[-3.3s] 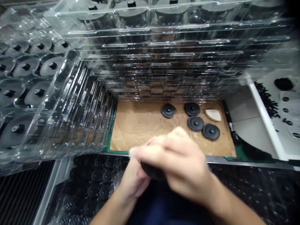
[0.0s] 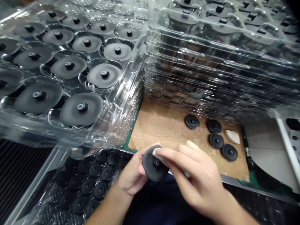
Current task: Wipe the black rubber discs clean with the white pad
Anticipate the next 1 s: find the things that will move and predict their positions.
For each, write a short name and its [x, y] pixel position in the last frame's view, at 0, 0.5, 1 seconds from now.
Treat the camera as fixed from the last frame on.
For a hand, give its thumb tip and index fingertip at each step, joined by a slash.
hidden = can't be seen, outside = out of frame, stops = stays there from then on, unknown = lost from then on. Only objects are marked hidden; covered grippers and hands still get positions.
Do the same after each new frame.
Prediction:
black rubber disc: [156, 163] [170, 165] [195, 156]
white wedge-shaped pad: [159, 154] [206, 159] [204, 168]
left hand: [150, 170]/[161, 147] [163, 183]/[164, 144] [201, 175]/[193, 152]
right hand: [170, 164]/[155, 157] [206, 157]/[200, 146] [223, 183]/[200, 165]

